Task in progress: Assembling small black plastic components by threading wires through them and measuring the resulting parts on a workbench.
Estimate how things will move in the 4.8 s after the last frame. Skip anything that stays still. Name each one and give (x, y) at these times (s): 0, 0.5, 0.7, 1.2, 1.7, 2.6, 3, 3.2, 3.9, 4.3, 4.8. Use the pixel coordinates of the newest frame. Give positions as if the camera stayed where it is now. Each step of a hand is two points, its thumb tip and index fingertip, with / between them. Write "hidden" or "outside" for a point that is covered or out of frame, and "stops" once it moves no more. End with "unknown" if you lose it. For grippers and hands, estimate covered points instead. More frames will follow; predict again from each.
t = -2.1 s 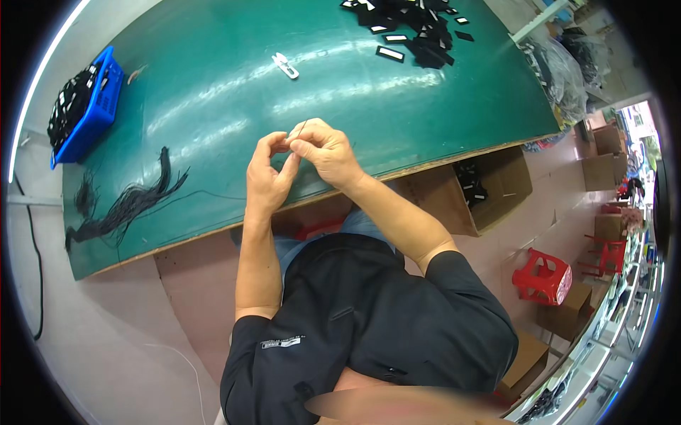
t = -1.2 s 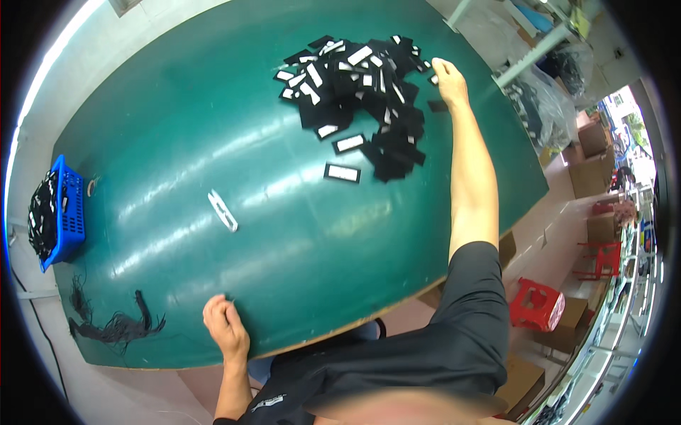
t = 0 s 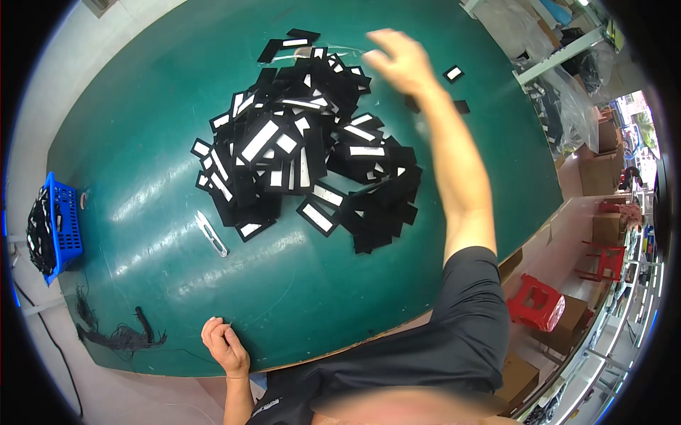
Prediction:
pile of black tags with white labels: (298, 149) (309, 146) (306, 146) (292, 167) (304, 167) (308, 166) (287, 190) (286, 189) (284, 209) (291, 243) (291, 243)
needle with black thread: hidden (229, 321) (243, 316) (252, 305) (247, 307) (243, 303) (249, 303) (250, 306) (252, 308) (256, 313) (281, 336)
left hand: (227, 330)/(227, 327) (229, 330)/(228, 327) (242, 326)/(241, 324) (248, 319)/(246, 317) (246, 318)/(244, 315) (244, 319)/(243, 316) (247, 320)/(246, 317) (248, 323)/(248, 319) (250, 323)/(249, 320) (255, 327)/(252, 323) (278, 338)/(275, 339)
right hand: (367, 59)/(373, 33) (361, 97)/(368, 78) (347, 101)/(355, 84) (361, 230)/(362, 215) (245, 225)/(255, 218) (394, 221)/(413, 191) (308, 218)/(314, 174) (272, 164)/(267, 114) (323, 248)/(318, 222) (287, 336)/(282, 326) (287, 334)/(282, 333)

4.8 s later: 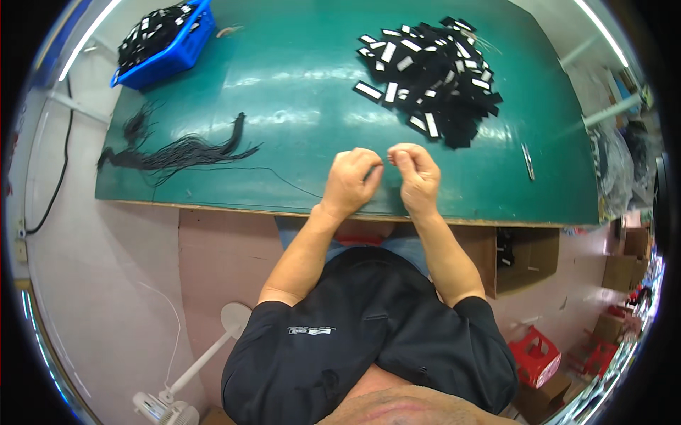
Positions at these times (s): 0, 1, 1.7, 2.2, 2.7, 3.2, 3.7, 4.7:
black rectangular tag with white label: (368, 91) (364, 91) (377, 151) (376, 152) (361, 144) (356, 142) stops
needle with black thread: (387, 159) (436, 156) (389, 144) (390, 146) (368, 155) (365, 159) (365, 159) hidden
left hand: (378, 167)/(377, 163) (355, 90)/(358, 81) (376, 160)/(376, 153) (377, 161)/(371, 151) (359, 150)/(358, 145) (355, 151)/(351, 146) stops
right hand: (398, 154)/(393, 153) (432, 160)/(430, 157) (386, 152)/(383, 149) (389, 154)/(385, 150) (374, 163)/(374, 155) (370, 165)/(369, 161) (372, 166)/(369, 162) unknown

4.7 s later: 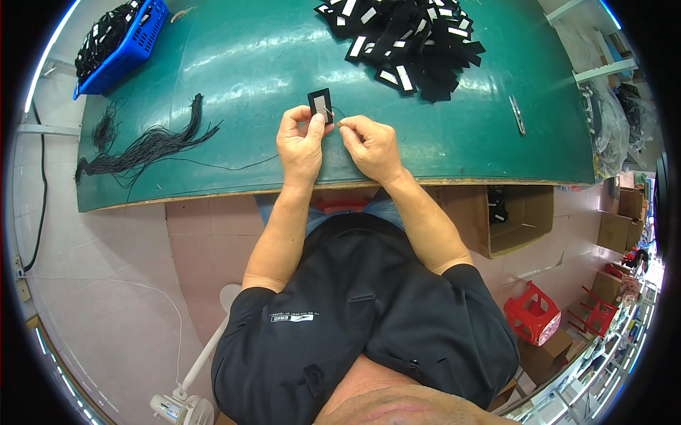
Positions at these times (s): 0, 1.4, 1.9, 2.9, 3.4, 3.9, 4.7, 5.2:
black rectangular tag with white label: (320, 106) (348, 119) (347, 147) (342, 146) (304, 133) (268, 123) (254, 121) (249, 122)
needle with black thread: hidden (345, 121) (346, 135) (452, 121) (556, 160) (581, 170) (588, 205) (586, 216)
left hand: (320, 115)/(314, 109) (333, 127)/(335, 118) (340, 146)/(340, 139) (338, 149)/(336, 142) (300, 138)/(300, 133) (267, 126)/(269, 120) (251, 123)/(252, 118) (247, 125)/(248, 117)

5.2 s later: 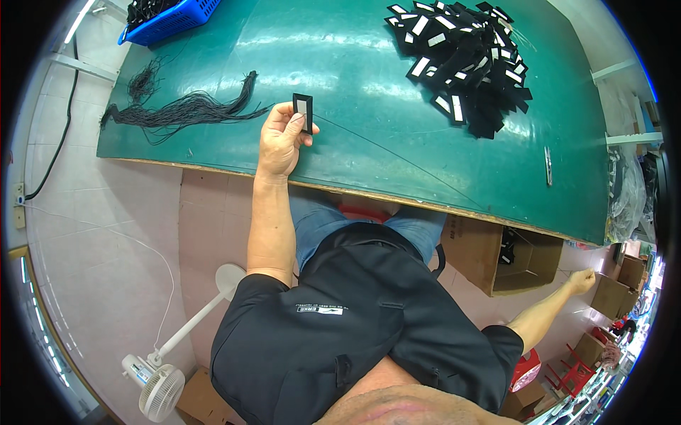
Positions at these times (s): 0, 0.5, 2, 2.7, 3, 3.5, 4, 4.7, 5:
black rectangular tag with white label: (302, 112) (303, 111) (392, 148) (391, 151) (389, 159) (381, 171) (386, 177) (391, 181) (393, 182)
needle with black thread: (587, 274) (585, 281) (400, 152) (400, 154) (407, 159) (390, 168) (391, 170) (395, 176) (395, 177)
left hand: (300, 114)/(302, 106) (299, 114)/(302, 108) (388, 158)/(390, 138) (381, 154)/(379, 147) (380, 160)/(381, 153) (363, 172)/(373, 167) (368, 181)/(377, 179) (374, 183)/(384, 182) (375, 187)/(385, 182)
right hand: (593, 267)/(590, 270) (591, 275)/(589, 278) (392, 156)/(396, 149) (389, 159)/(398, 154) (407, 167)/(409, 157) (400, 174)/(397, 166) (407, 171)/(405, 166) (414, 178)/(409, 172) (413, 179)/(409, 175)

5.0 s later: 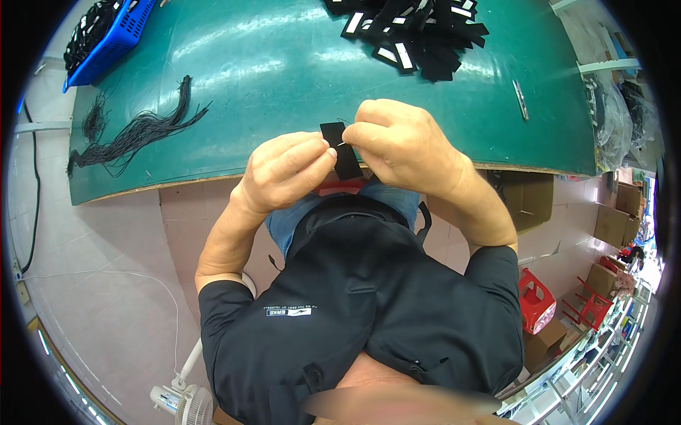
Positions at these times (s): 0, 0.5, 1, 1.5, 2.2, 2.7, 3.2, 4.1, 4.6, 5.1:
black rectangular tag with white label: (340, 150) (342, 152) (309, 116) (310, 80) (235, 76) (210, 90) (239, 87) (299, 93) stops
needle with black thread: (342, 145) (341, 141) (319, 117) (316, 98) (572, 197) (585, 214) (570, 164) (312, 106) stops
left hand: (323, 160)/(331, 153) (319, 163)/(328, 150) (305, 122)/(299, 117) (305, 89)/(302, 88) (231, 80)/(232, 82) (206, 94)/(209, 97) (235, 93)/(236, 95) (296, 100)/(293, 100) (298, 101)/(295, 100) (302, 103)/(296, 101)
right hand: (363, 141)/(355, 138) (349, 133)/(349, 125) (333, 109)/(328, 96) (324, 100)/(326, 95) (605, 191)/(596, 201) (604, 208)/(599, 211) (582, 151)/(581, 149) (323, 111)/(324, 109) stops

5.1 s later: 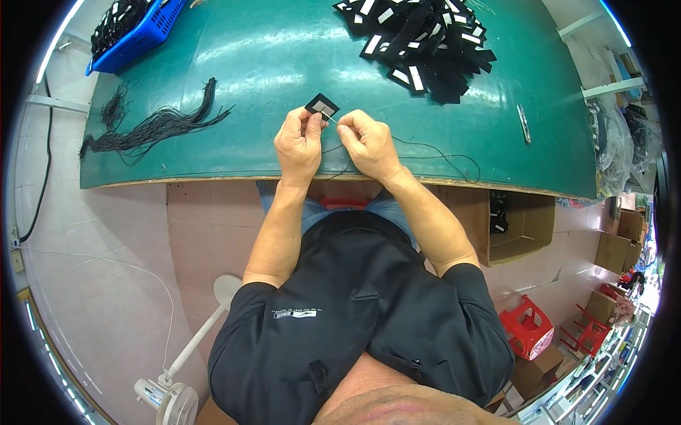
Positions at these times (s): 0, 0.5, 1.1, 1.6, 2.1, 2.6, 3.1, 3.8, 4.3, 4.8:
black rectangular tag with white label: (321, 107) (330, 111) (343, 129) (360, 144) (305, 131) (273, 126) (328, 149) (343, 171) (346, 170) (344, 161)
needle with black thread: (331, 118) (327, 111) (335, 115) (368, 70) (540, 78) (590, 135) (367, 137) (401, 63) (430, 61) (414, 78)
left hand: (320, 115)/(315, 113) (325, 116)/(322, 112) (332, 131)/(333, 124) (341, 148)/(351, 142) (301, 134)/(298, 128) (268, 131)/(261, 124) (319, 151)/(317, 145) (328, 172)/(334, 165) (326, 171)/(336, 167) (324, 164)/(332, 158)
right hand: (342, 127)/(343, 127) (337, 123)/(338, 126) (341, 109)/(341, 113) (355, 91)/(357, 98) (569, 52)/(555, 43) (593, 130)/(594, 132) (357, 152)/(342, 123) (392, 81)/(387, 81) (424, 70)/(419, 70) (407, 90)/(403, 89)

